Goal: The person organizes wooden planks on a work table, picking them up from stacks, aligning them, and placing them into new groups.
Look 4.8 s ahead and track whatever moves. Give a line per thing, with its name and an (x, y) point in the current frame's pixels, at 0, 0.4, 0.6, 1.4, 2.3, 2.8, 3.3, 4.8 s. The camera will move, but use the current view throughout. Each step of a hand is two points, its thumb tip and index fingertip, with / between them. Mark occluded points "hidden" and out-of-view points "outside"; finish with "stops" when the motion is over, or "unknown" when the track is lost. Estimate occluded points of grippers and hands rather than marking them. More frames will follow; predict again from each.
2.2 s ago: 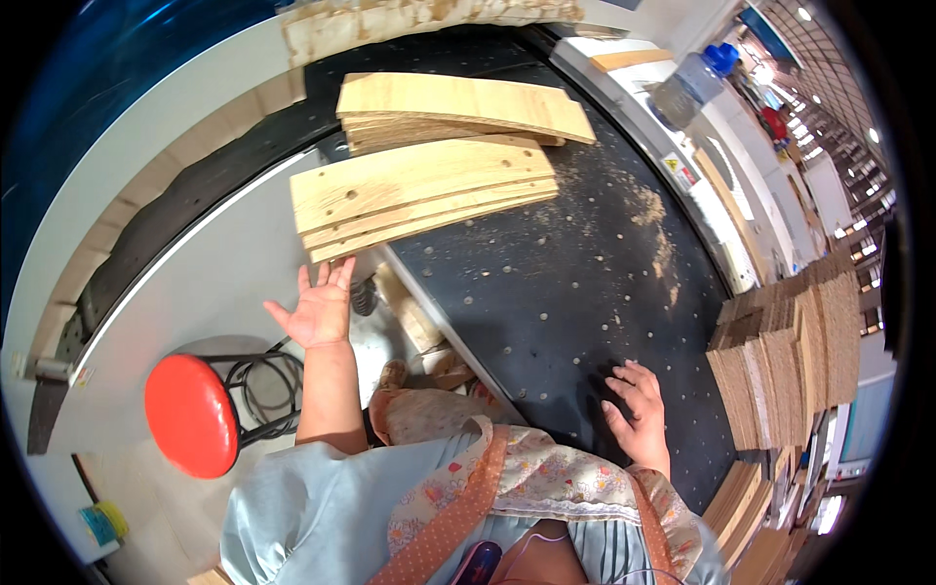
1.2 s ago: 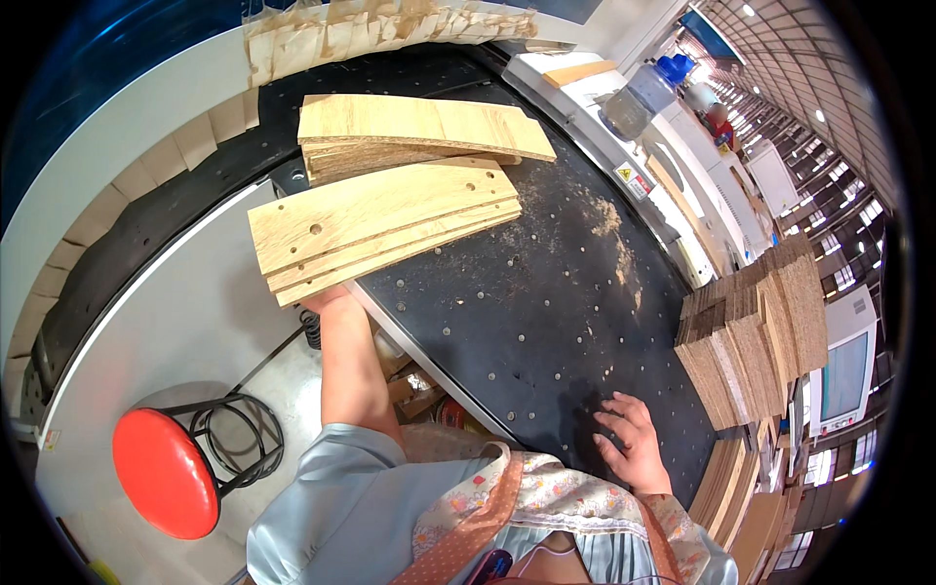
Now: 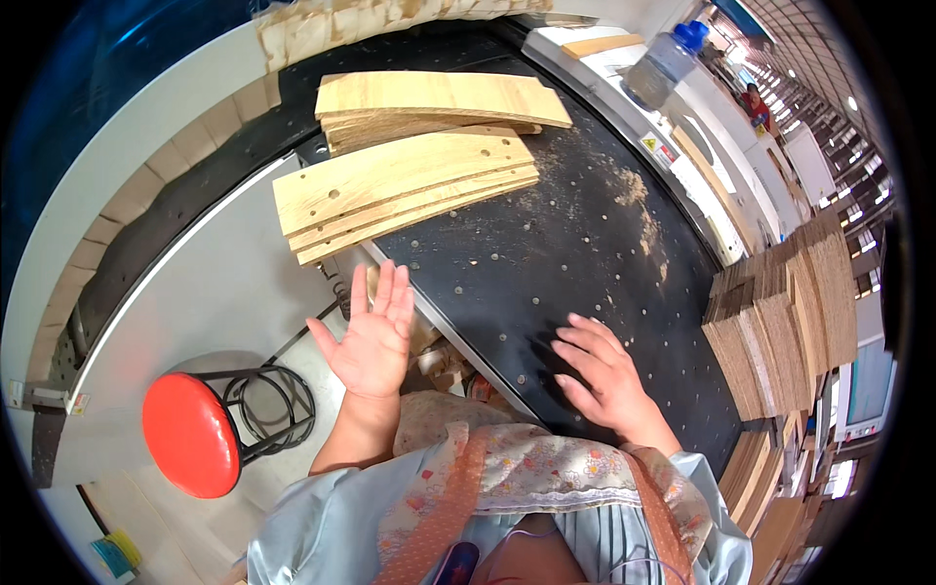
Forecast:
bundle of three drilled wooden planks: (405, 187) (405, 187) (405, 187) (405, 187) (405, 187) (399, 186) (445, 225) (593, 296)
left hand: (306, 314)/(363, 262) (432, 237)/(532, 210) (475, 219)/(571, 210) (552, 208)/(629, 215) (318, 188)/(295, 142) (293, 211)/(294, 204) (331, 284)/(293, 231) (521, 232)/(516, 194)
right hand: (564, 379)/(560, 348) (514, 321)/(511, 287) (645, 265)/(663, 232) (693, 259)/(683, 227) (647, 321)/(660, 302) (645, 325)/(652, 302) (567, 239)/(588, 206) (665, 361)/(686, 334)

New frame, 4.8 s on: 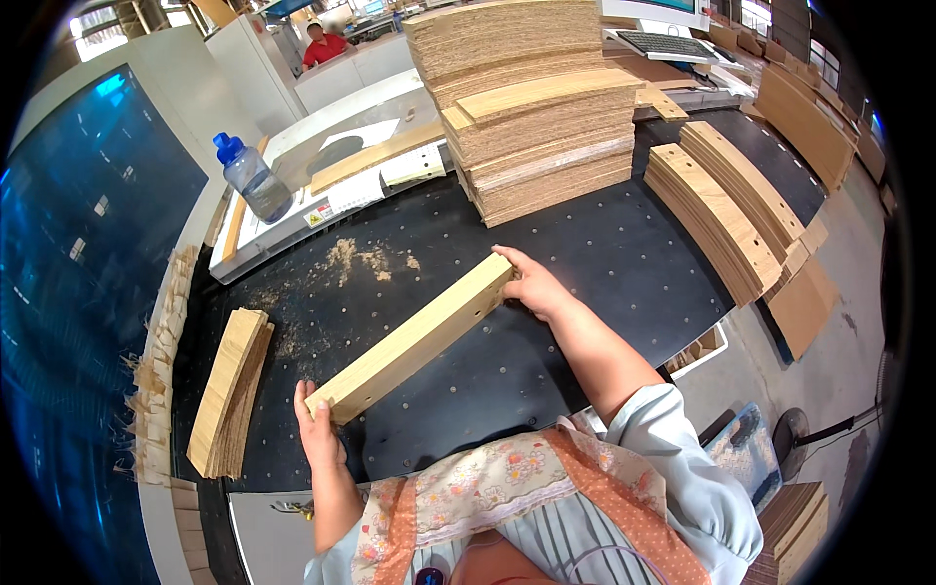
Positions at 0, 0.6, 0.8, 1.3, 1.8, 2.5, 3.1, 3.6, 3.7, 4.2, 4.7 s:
bundle of three drilled wooden planks: (415, 341) (420, 335) (412, 340) (413, 336) (415, 347) (404, 336) (413, 368) (427, 363) (428, 364) (373, 312) (390, 241)
left hand: (321, 400)/(302, 381) (364, 394)/(339, 355) (393, 405)/(379, 349) (389, 404)/(382, 347) (383, 408)/(396, 382) (368, 394)/(373, 380) (377, 430)/(377, 401) (404, 425)/(408, 397) (408, 420)/(412, 392) (364, 359)/(367, 331) (414, 329)/(371, 277)
right hand: (504, 289)/(493, 249) (455, 341)/(421, 303) (463, 347)/(423, 316) (464, 337)/(441, 327) (487, 342)/(470, 336) (451, 338)/(448, 332) (487, 347)/(465, 351) (462, 372)/(450, 371) (461, 375)/(451, 374) (421, 326)/(415, 322) (439, 323)/(426, 290)

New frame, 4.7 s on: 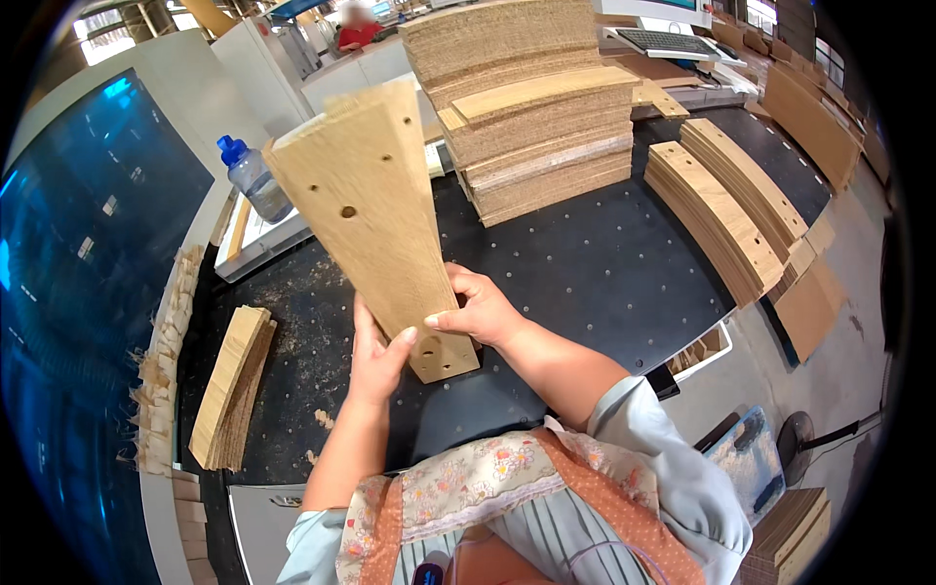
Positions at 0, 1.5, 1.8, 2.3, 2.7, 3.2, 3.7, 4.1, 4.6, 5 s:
bundle of three drilled wooden planks: (383, 241) (480, 215) (478, 268) (519, 318) (463, 217) (393, 252) (425, 228) (546, 200) (722, 186) (705, 192)
left hand: (405, 328)/(365, 276) (464, 351)/(418, 294) (420, 351)/(394, 273) (489, 358)/(476, 315) (455, 290)/(435, 256) (449, 299)/(410, 269) (481, 261)/(453, 240) (589, 256)/(573, 226) (521, 337)/(524, 314) (446, 397)/(447, 375)
right hand: (431, 322)/(418, 289) (450, 328)/(447, 303) (518, 288)/(514, 275) (558, 313)/(541, 286) (567, 229)/(593, 176) (463, 312)/(475, 253) (511, 326)/(538, 245) (614, 317)/(638, 238) (750, 256)/(761, 205) (739, 254)/(749, 206)

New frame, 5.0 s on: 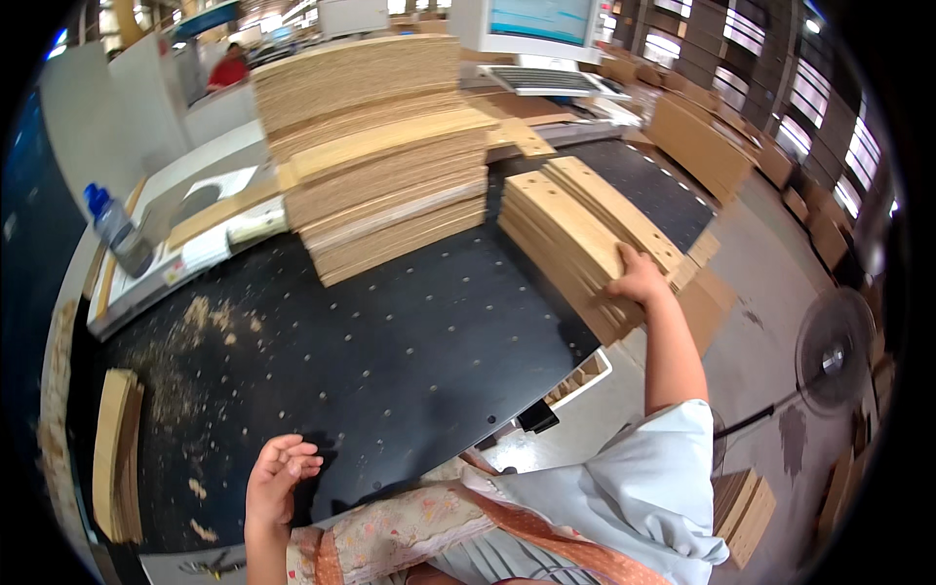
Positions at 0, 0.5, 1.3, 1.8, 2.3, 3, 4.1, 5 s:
bundle of three drilled wooden planks: (573, 234) (594, 239) stops
air blow gun with coiled hose: (216, 566) (216, 566) (234, 565) (314, 568) (295, 573) outside (283, 491) outside
left hand: (301, 462)/(301, 438) (290, 556)/(294, 550) (243, 562)/(241, 562) (344, 563)/(340, 556) (309, 576)/(290, 580) outside (289, 517)/(269, 512) outside
right hand: (610, 294)/(623, 244) (456, 405)/(443, 374) (475, 388)/(482, 370) (427, 414)/(428, 391) (418, 435)/(419, 406) (414, 437)/(414, 407) (402, 442)/(404, 412) (408, 444)/(405, 419)

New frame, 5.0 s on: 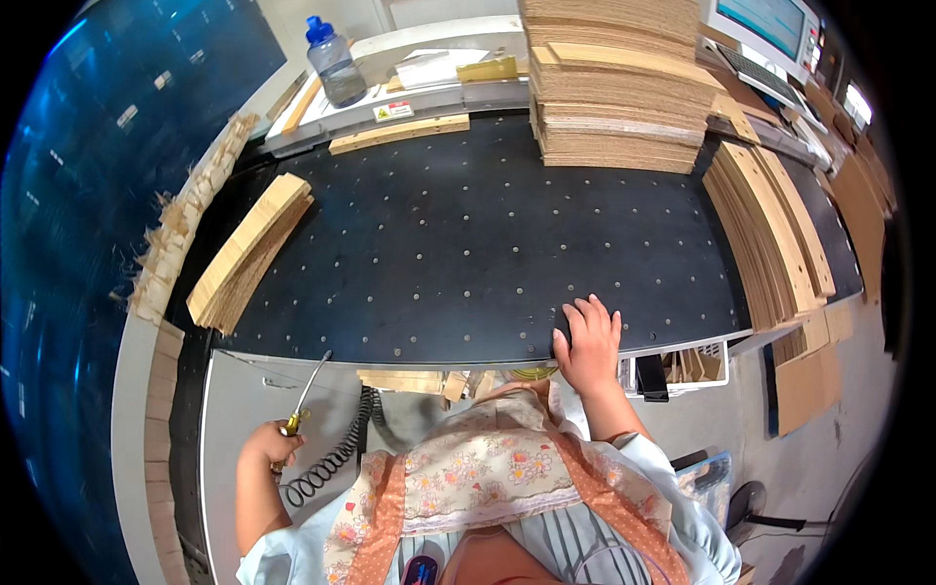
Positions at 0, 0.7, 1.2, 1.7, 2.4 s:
air blow gun with coiled hose: (294, 423) (289, 404) (298, 397) (267, 378) hidden
left hand: (305, 442)/(300, 440) (297, 391)/(295, 392) (302, 390)/(301, 393) (339, 407)/(349, 410) (263, 272)/(243, 232)
right hand: (560, 334)/(569, 308) (391, 429)/(385, 431) (497, 329)/(492, 319) (480, 345)/(477, 328) (479, 156)/(487, 141)

